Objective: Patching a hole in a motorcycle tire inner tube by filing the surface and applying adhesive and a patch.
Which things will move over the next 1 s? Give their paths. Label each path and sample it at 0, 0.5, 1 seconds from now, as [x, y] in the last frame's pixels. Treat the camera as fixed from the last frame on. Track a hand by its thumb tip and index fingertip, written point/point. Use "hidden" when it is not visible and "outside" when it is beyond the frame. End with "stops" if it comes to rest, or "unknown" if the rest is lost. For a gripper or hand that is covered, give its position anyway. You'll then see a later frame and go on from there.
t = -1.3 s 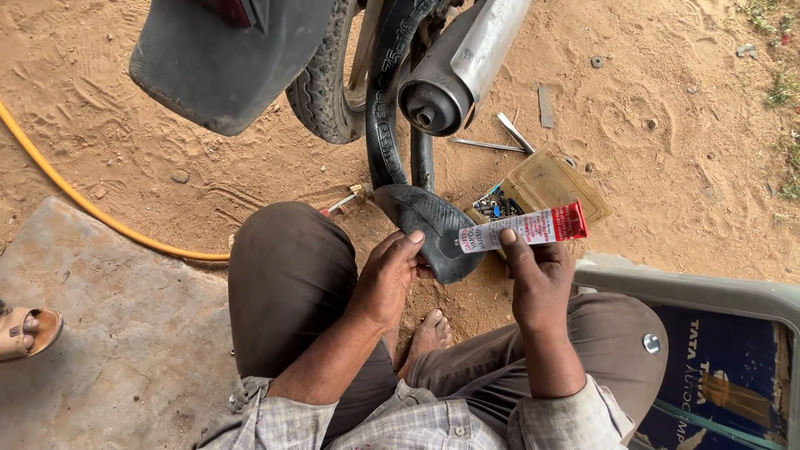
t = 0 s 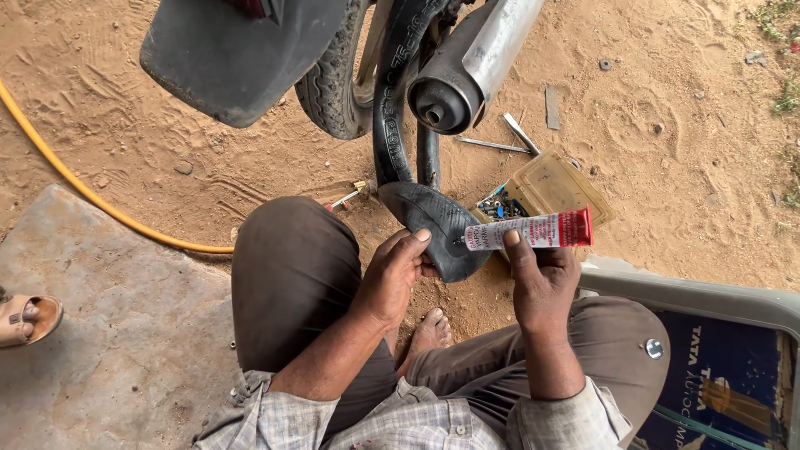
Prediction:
right hand: [512, 236]/[511, 236] [509, 245]/[510, 246] [497, 244]/[497, 246]

